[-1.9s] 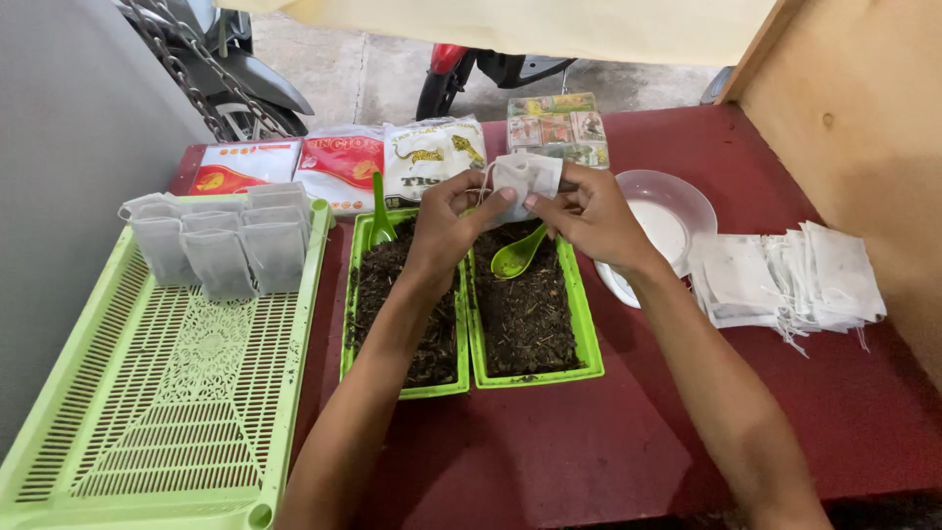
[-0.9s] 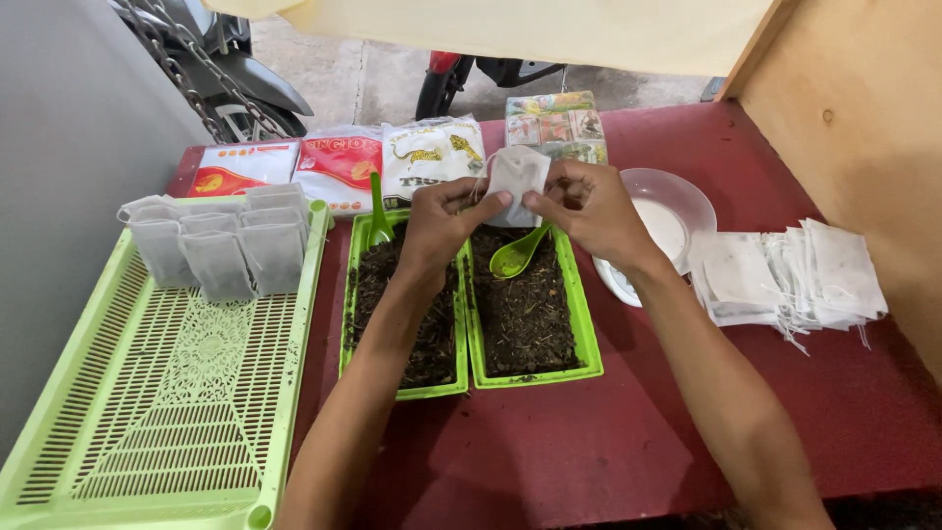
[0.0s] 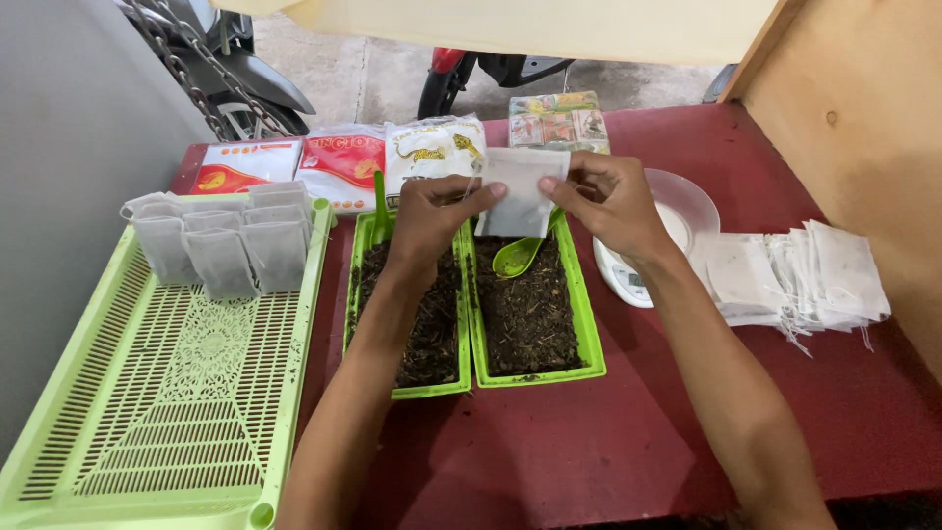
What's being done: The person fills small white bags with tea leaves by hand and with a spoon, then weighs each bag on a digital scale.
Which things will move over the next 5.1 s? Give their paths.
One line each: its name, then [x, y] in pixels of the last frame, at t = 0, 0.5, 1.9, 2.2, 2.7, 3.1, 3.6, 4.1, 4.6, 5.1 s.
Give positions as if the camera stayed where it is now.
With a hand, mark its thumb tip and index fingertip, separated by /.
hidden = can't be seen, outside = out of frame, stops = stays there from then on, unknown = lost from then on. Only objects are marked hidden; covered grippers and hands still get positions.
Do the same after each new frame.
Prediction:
small white drawstring tea bag: [520, 191] [527, 187] [488, 200] [489, 200] [491, 204] [493, 203] [494, 204] [492, 203] [507, 225] [516, 246]
green plastic spoon: [521, 252] [521, 252] [523, 251] [518, 249] [562, 257] [540, 255] [528, 251] [538, 238] [584, 185] [580, 194]
left hand: [509, 186]/[498, 182] [512, 195]/[480, 187] [468, 176]/[465, 166] [467, 180]/[466, 166] [469, 186]/[466, 175] [473, 186]/[470, 176] [476, 186]/[476, 177] [474, 186]/[473, 175] [495, 204]/[497, 190] [517, 222]/[521, 214]
right hand: [534, 177]/[537, 175] [545, 178]/[560, 172] [540, 235]/[553, 210] [521, 236]/[528, 231] [546, 222]/[569, 231] [533, 236]/[550, 247] [532, 233]/[534, 250] [550, 211]/[546, 219] [614, 149]/[606, 159] [604, 158]/[599, 169]

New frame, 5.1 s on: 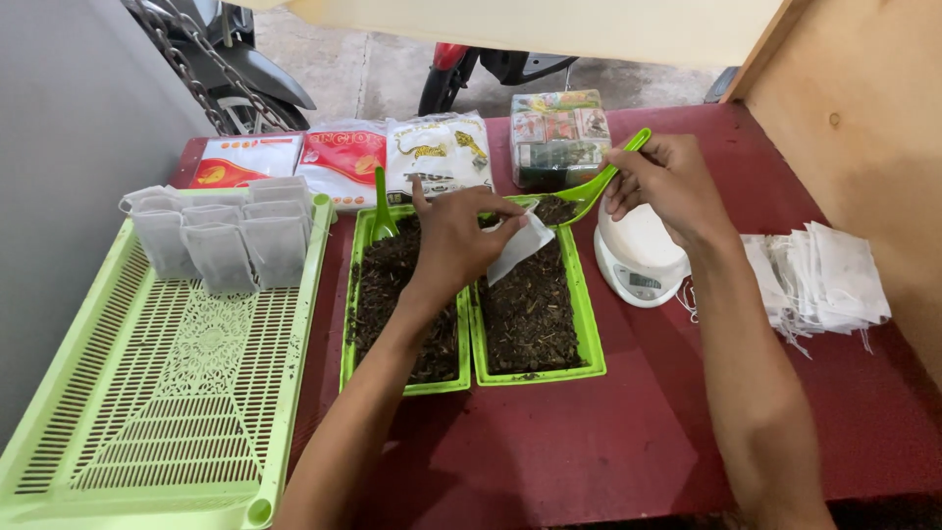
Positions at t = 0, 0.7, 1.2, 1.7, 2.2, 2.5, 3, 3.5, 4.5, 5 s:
small white drawstring tea bag: [520, 243] [520, 231] [501, 195] [510, 212] [524, 182] [519, 181] [528, 180] [525, 191] [525, 187] [518, 197]
green plastic spoon: [584, 191] [562, 173] [560, 213] [522, 260] stops
left hand: [520, 219]/[525, 211] [514, 205]/[514, 198] [479, 169]/[478, 162] [485, 177]/[487, 171] [477, 156]/[494, 159] [496, 175]/[485, 169] [514, 193]/[503, 174] [513, 198]/[506, 185] [512, 196]/[502, 178] [494, 175]/[493, 180]
right hand: [609, 156]/[603, 167] [581, 172]/[569, 163] [581, 190]/[581, 203] [544, 209]/[535, 196] [555, 182]/[551, 178] [550, 183]/[549, 180] [535, 193]/[530, 168] [539, 207]/[539, 179] [524, 204]/[526, 181] [538, 194]/[538, 186]

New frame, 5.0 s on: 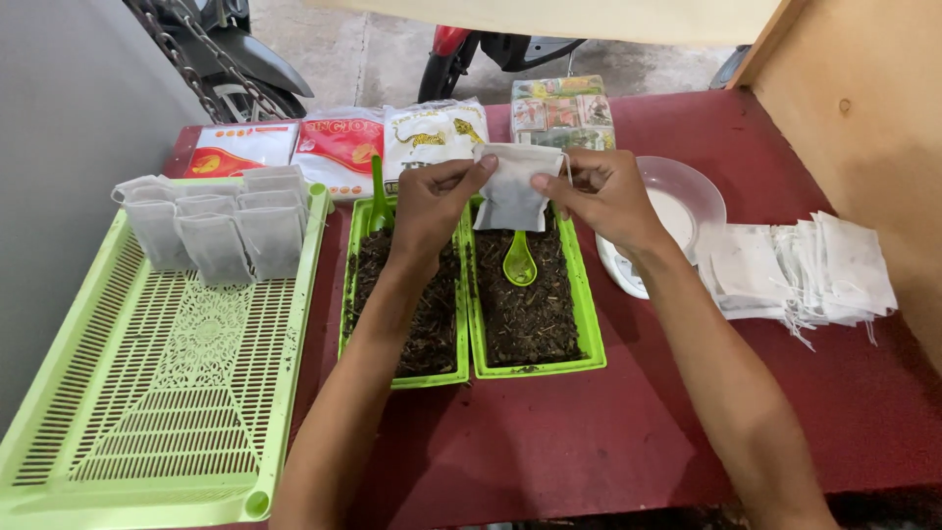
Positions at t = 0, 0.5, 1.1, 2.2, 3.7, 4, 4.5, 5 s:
small white drawstring tea bag: [517, 185] [536, 185] [651, 169] [661, 180] stops
left hand: [492, 163]/[491, 167] [525, 179]/[516, 170] [634, 166]/[628, 165] [639, 176]/[635, 172] [612, 172]/[598, 201] [611, 172]/[597, 202] [609, 173]/[594, 202] [612, 172]/[609, 185]
right hand: [538, 182]/[537, 173] [564, 165]/[563, 175] [676, 155]/[677, 163] [684, 169]/[690, 171] [654, 288]/[674, 187] [653, 287]/[671, 189] [652, 288]/[663, 191] [675, 295]/[683, 212]

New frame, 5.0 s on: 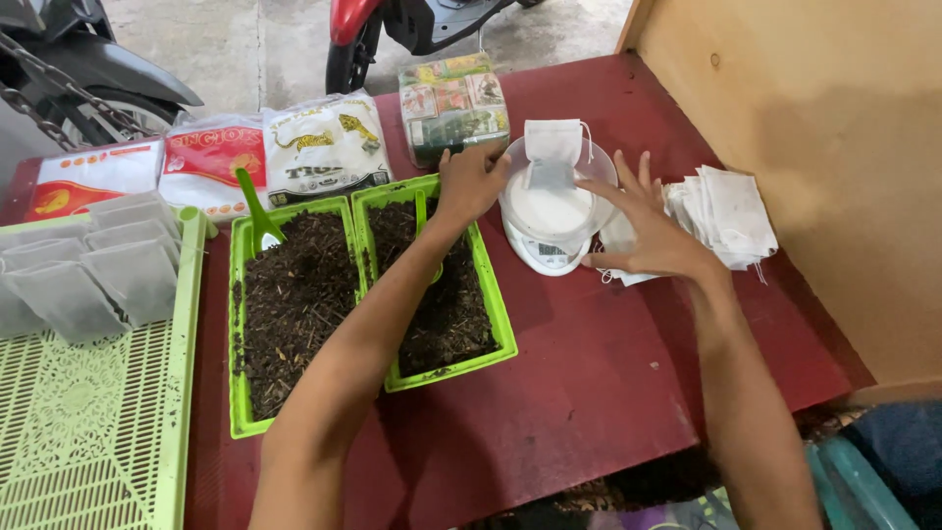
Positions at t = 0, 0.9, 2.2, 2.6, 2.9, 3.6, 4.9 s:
right hand: [582, 274]/[578, 189] [612, 195]/[605, 167] [615, 196]/[607, 170] [608, 199]/[606, 174] [613, 197]/[606, 172] [616, 191]/[615, 162] [611, 199]/[616, 153]

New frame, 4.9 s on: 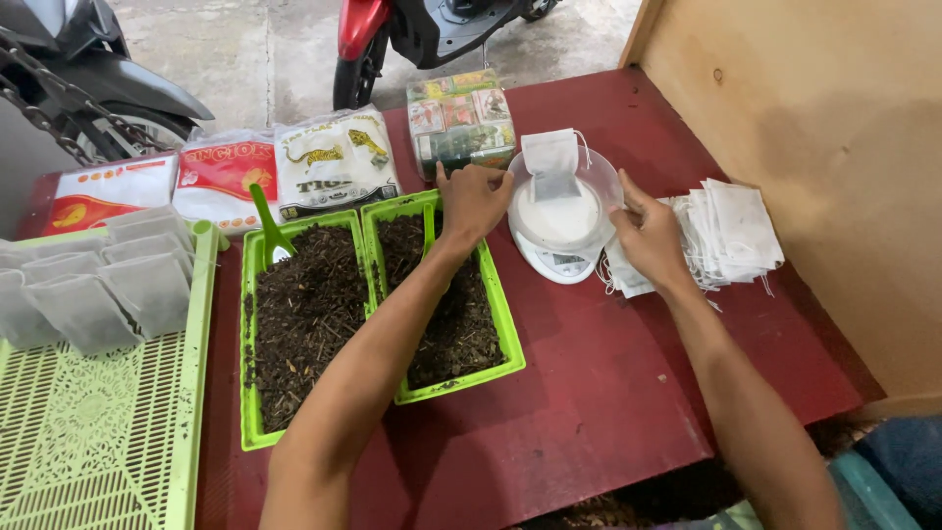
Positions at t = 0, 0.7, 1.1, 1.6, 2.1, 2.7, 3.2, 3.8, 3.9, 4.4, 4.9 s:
small white drawstring tea bag: [552, 165] [552, 165] [552, 165] [552, 165] [552, 165] [552, 165] [561, 169] [565, 169] [564, 170] [560, 225] [560, 225]
left hand: [508, 173]/[511, 175] [512, 169]/[514, 166] [513, 174]/[511, 170] [511, 172]/[513, 170] [514, 174]/[512, 167] [532, 176]/[529, 178] [543, 175]/[541, 173] [540, 176]/[539, 171] [539, 177]/[535, 169] [547, 203]/[556, 175] [543, 240]/[555, 215]
right hand: [616, 210]/[621, 165] [615, 203]/[623, 168] [619, 212]/[620, 175] [620, 211]/[616, 176] [618, 216]/[617, 184] [603, 195]/[602, 184] [579, 179]/[579, 176] [579, 185]/[585, 179] [586, 187]/[591, 180] [585, 188]/[587, 181] [593, 251]/[586, 224]

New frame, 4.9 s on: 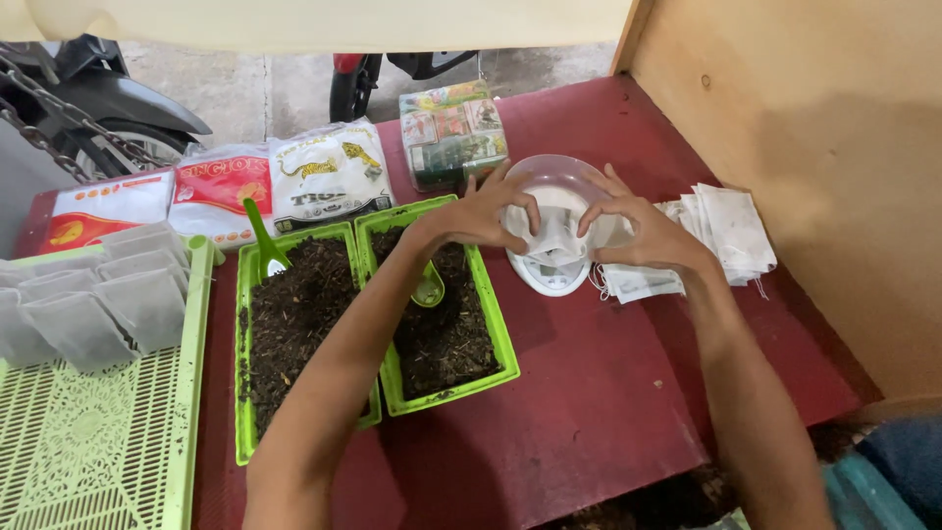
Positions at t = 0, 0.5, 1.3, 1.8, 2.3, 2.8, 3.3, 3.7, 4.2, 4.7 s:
small white drawstring tea bag: [555, 237] [554, 230] [556, 204] [564, 198] [551, 203] [561, 199] [563, 199] [562, 206] [558, 219] [558, 207]
left hand: [535, 250]/[547, 225] [536, 231]/[537, 218] [537, 199]/[532, 190] [535, 206]/[533, 199] [538, 213]/[535, 204] [537, 208]/[532, 196] [543, 211]/[538, 197] [547, 224]/[540, 196] [541, 219]/[531, 213] [541, 205]/[535, 204]
right hand: [586, 260]/[578, 233] [574, 260]/[569, 228] [582, 195]/[586, 192] [581, 204]/[591, 201] [579, 209]/[586, 197] [590, 207]/[597, 198] [578, 216]/[588, 206] [578, 217]/[590, 214] [580, 214]/[584, 214] [579, 196]/[588, 198]

